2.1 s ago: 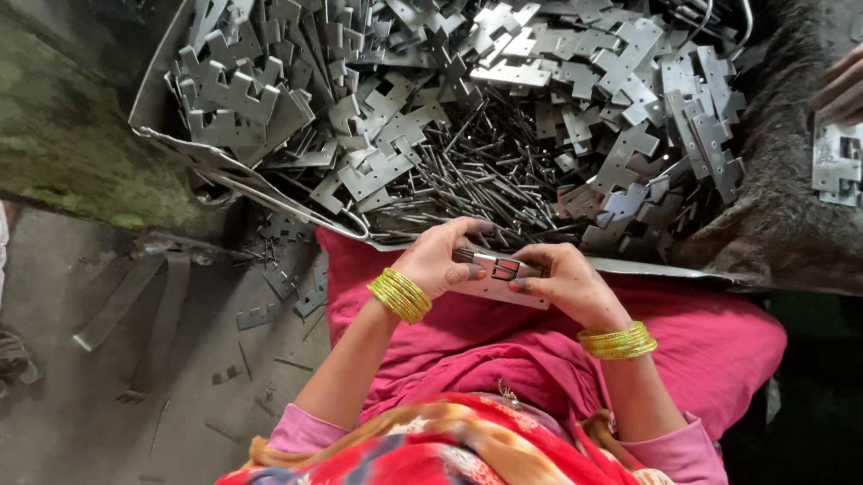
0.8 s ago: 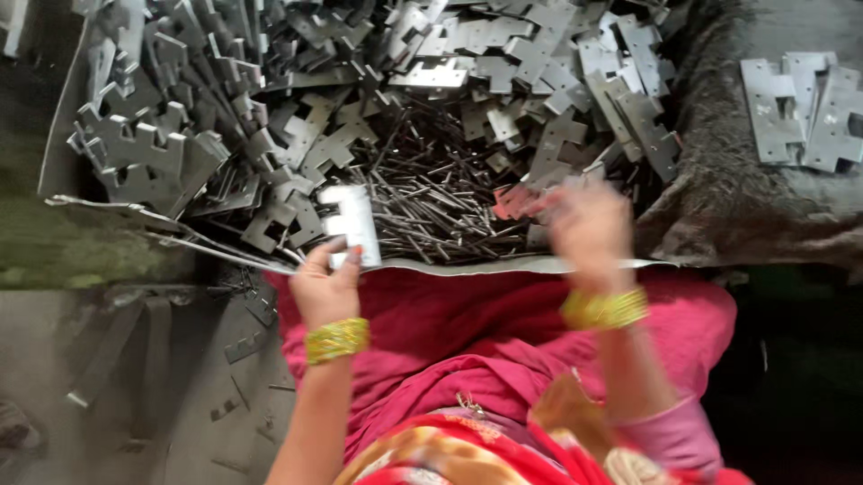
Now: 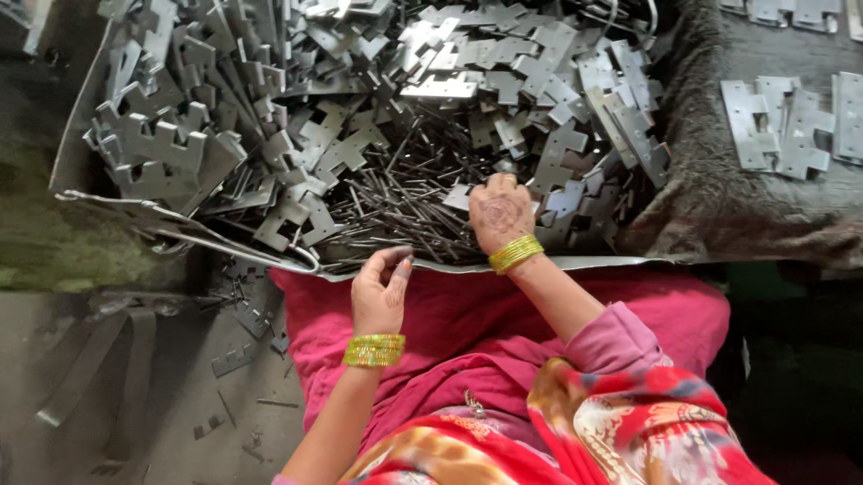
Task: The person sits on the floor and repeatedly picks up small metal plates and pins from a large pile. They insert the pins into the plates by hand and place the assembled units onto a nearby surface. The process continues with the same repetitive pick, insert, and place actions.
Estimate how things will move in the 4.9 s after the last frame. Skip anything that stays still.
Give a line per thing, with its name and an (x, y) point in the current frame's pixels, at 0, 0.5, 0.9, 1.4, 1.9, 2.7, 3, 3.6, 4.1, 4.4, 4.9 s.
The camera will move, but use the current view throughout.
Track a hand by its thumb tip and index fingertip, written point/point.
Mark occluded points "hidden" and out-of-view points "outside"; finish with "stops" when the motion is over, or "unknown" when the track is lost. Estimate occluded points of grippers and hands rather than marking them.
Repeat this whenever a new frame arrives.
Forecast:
notched steel hinge plate: (472, 199) (684, 161) (608, 230) (514, 252) (538, 235) (459, 263) (509, 257) (824, 78) (806, 44) stops
notched steel hinge plate: hidden hidden (490, 191) (421, 203) (513, 257) (457, 266) (506, 258) (824, 78) (806, 44) stops
notched steel hinge plate: hidden hidden hidden hidden hidden hidden hidden (376, 125) (453, 162) (532, 199) (524, 191)
thin steel pin: hidden hidden (559, 242) (497, 255) hidden hidden hidden hidden hidden hidden hidden
left hand: (408, 259)/(409, 251) (553, 188)/(533, 185) (439, 192)/(429, 193) (394, 209)/(384, 198) (504, 201)/(510, 190) (444, 271)/(448, 249) (408, 167)/(404, 152) (373, 162)/(364, 146) (414, 207)/(402, 186) (463, 271)/(449, 250) (455, 243)/(453, 233)
right hand: (482, 203)/(485, 202) (633, 194)/(643, 189) (586, 211)/(576, 211) (502, 224)/(490, 219) (531, 221)/(509, 216) (491, 231)/(509, 192) (516, 268)/(514, 250) (787, 123)/(823, 114) (614, 164)/(601, 165) (511, 191)/(499, 181) (519, 192)/(525, 197)

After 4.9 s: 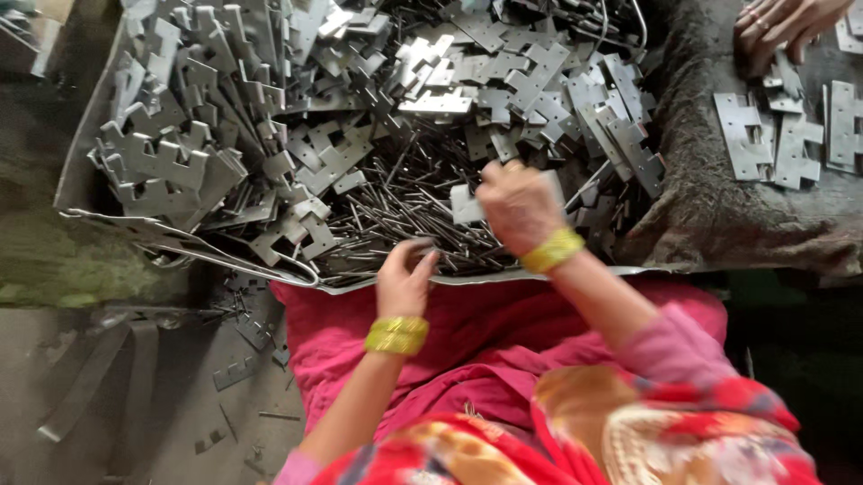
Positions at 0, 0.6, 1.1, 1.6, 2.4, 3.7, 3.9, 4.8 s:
notched steel hinge plate: (492, 201) (585, 235) (413, 280) (442, 275) (764, 117) stops
notched steel hinge plate: hidden (476, 191) (405, 296) (440, 276) (764, 117) stops
notched steel hinge plate: hidden hidden hidden hidden (379, 136) (727, 151) (726, 208) (474, 249)
left hand: (435, 252)/(433, 242) (450, 208)/(450, 200) (404, 262)/(380, 243) (421, 242)/(425, 238) (374, 148)/(361, 127) (551, 202)/(548, 200) (546, 210)/(536, 209) (449, 264)/(451, 258)
right hand: (495, 199)/(501, 204) (569, 213)/(560, 205) (427, 246)/(415, 240) (473, 277)/(474, 254) (725, 130)/(781, 114) (686, 167)/(701, 162) (707, 197)/(702, 191) (480, 229)/(487, 203)

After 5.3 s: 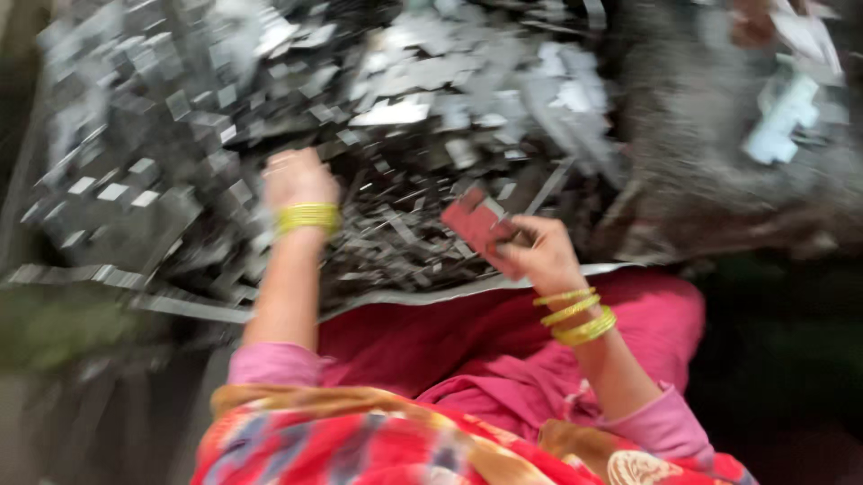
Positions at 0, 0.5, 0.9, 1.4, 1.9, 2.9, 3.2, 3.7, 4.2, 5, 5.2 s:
notched steel hinge plate: (481, 229) (698, 93) (698, 93) (698, 93) (698, 93) (698, 93) (698, 93) (698, 93) hidden hidden hidden
notched steel hinge plate: hidden hidden (457, 230) (742, 276) (850, 182) (809, 92) (742, 92) (742, 92) outside (858, 197) outside
notched steel hinge plate: hidden hidden hidden (797, 129) (772, 155) (527, 226) (527, 226) (527, 226) (527, 226) hidden hidden
notched steel hinge plate: hidden hidden hidden hidden hidden hidden hidden hidden hidden (732, 105) (757, 99)
left hand: (325, 168)/(317, 170) (307, 183)/(287, 177) (443, 208)/(437, 178) (752, 158)/(746, 148) (749, 186)/(712, 144) (532, 266)/(506, 237) (535, 264)/(513, 235) (537, 255)/(519, 228) (751, 172)/(730, 171) (700, 134)/(686, 141) (743, 120)/(725, 121)
right hand: (497, 247)/(498, 235) (675, 105)/(714, 93) (518, 219)/(492, 209) (799, 262)/(757, 234) (804, 187)/(811, 190) (802, 95)/(810, 97) (779, 124)/(796, 126) (762, 124)/(785, 121) outside (811, 199)/(825, 211) outside

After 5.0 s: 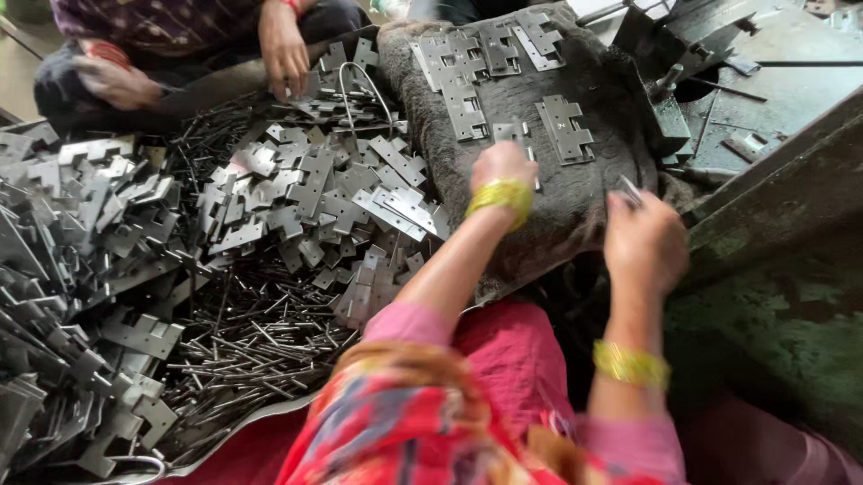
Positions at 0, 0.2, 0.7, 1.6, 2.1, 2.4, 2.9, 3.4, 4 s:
notched steel hinge plate: (631, 191) (718, 258) (595, 294) (609, 311) (600, 292) (567, 271) (360, 296) (410, 275) (500, 236)
notched steel hinge plate: (510, 141) (528, 132) (552, 153) (552, 153) hidden hidden hidden hidden hidden
notched steel hinge plate: hidden hidden (407, 275) (502, 198) (554, 145) (560, 131) stops
left hand: (521, 163)/(517, 170) (549, 144)/(539, 147) (398, 298)/(376, 289) (494, 183)/(476, 163) (542, 118)/(520, 101) (384, 227)/(379, 217) (287, 373)/(284, 364) (279, 357)/(280, 352) (388, 250)/(385, 245)
right hand: (611, 198)/(629, 204) (693, 258)/(701, 258) (578, 285)/(579, 279) (586, 307)/(578, 301) (580, 295)/(570, 294) (545, 276)/(542, 265) (340, 269)/(346, 257) (336, 292)/(344, 284) (498, 204)/(500, 206)

